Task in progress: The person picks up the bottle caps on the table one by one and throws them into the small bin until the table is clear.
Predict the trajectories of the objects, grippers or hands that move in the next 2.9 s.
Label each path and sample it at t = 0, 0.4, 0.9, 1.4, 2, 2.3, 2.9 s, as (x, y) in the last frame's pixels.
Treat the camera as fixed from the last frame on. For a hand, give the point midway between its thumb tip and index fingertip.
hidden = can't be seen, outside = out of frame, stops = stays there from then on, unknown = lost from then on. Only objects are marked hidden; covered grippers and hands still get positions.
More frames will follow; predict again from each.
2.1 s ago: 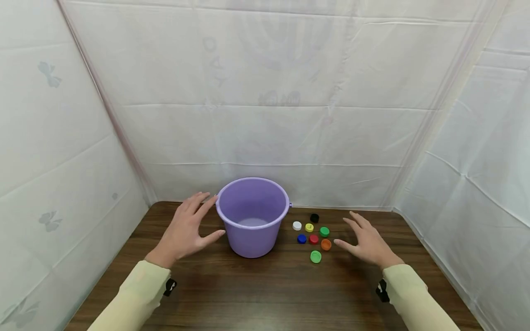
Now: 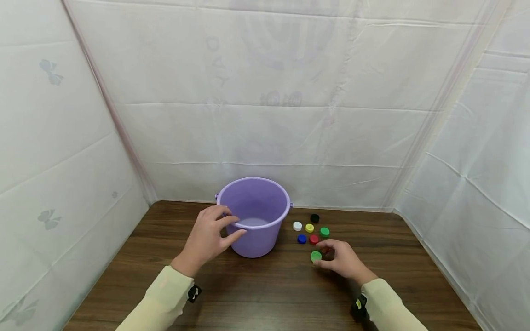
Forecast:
light green bottle cap: (316, 257) (316, 257) (316, 257) (315, 257) (315, 254) (316, 250) (316, 239)
right hand: (308, 255) (308, 256) (307, 258) (307, 259) (308, 257) (308, 253) (308, 241)

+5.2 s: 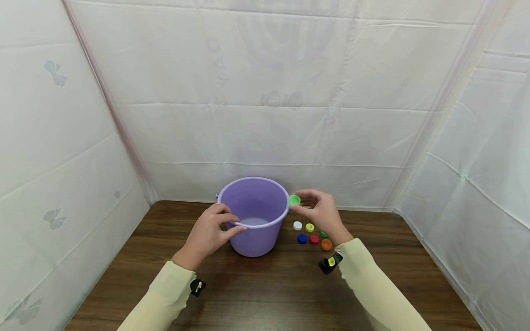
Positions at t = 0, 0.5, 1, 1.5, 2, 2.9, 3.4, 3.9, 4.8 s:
light green bottle cap: (294, 200) (285, 195) (278, 191) (277, 193) (276, 194) hidden hidden hidden hidden
right hand: (286, 202) (276, 196) (270, 192) (269, 195) (268, 196) (270, 191) (278, 194) (285, 201) (301, 217)

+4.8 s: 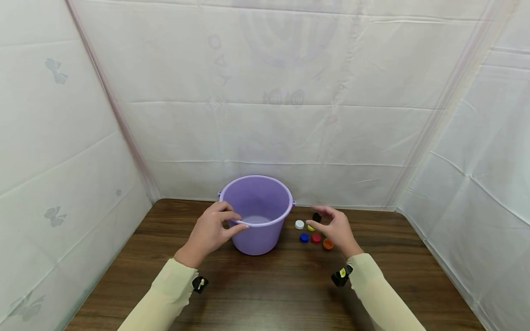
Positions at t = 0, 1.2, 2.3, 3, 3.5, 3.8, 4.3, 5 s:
orange bottle cap: (328, 244) (328, 244) (328, 244) (328, 243) (327, 240) (324, 237) (319, 232) (315, 221)
right hand: (303, 216) (315, 235) (321, 244) (321, 245) (319, 241) (317, 238) (311, 233) (307, 222)

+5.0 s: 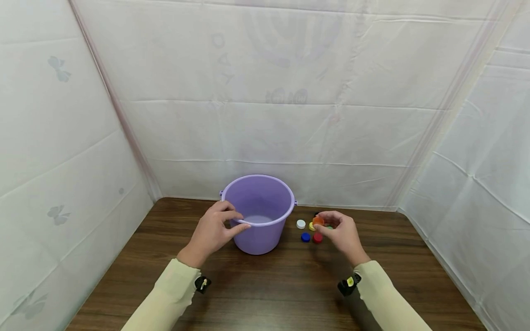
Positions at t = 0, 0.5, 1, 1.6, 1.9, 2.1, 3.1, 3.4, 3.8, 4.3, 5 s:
orange bottle cap: (318, 222) (314, 213) (307, 206) (296, 201) (292, 198) (290, 197) (282, 194) (281, 193) hidden hidden hidden
right hand: (309, 222) (305, 215) (298, 208) (286, 203) (283, 200) (281, 199) (273, 196) (273, 195) (272, 192) (278, 192) (290, 197)

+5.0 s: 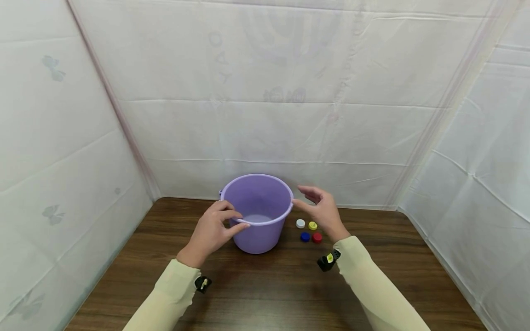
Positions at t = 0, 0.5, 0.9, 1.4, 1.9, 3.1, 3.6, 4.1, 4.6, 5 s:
right hand: (288, 196) (296, 201) (304, 207) (307, 217) (309, 226) (309, 237) stops

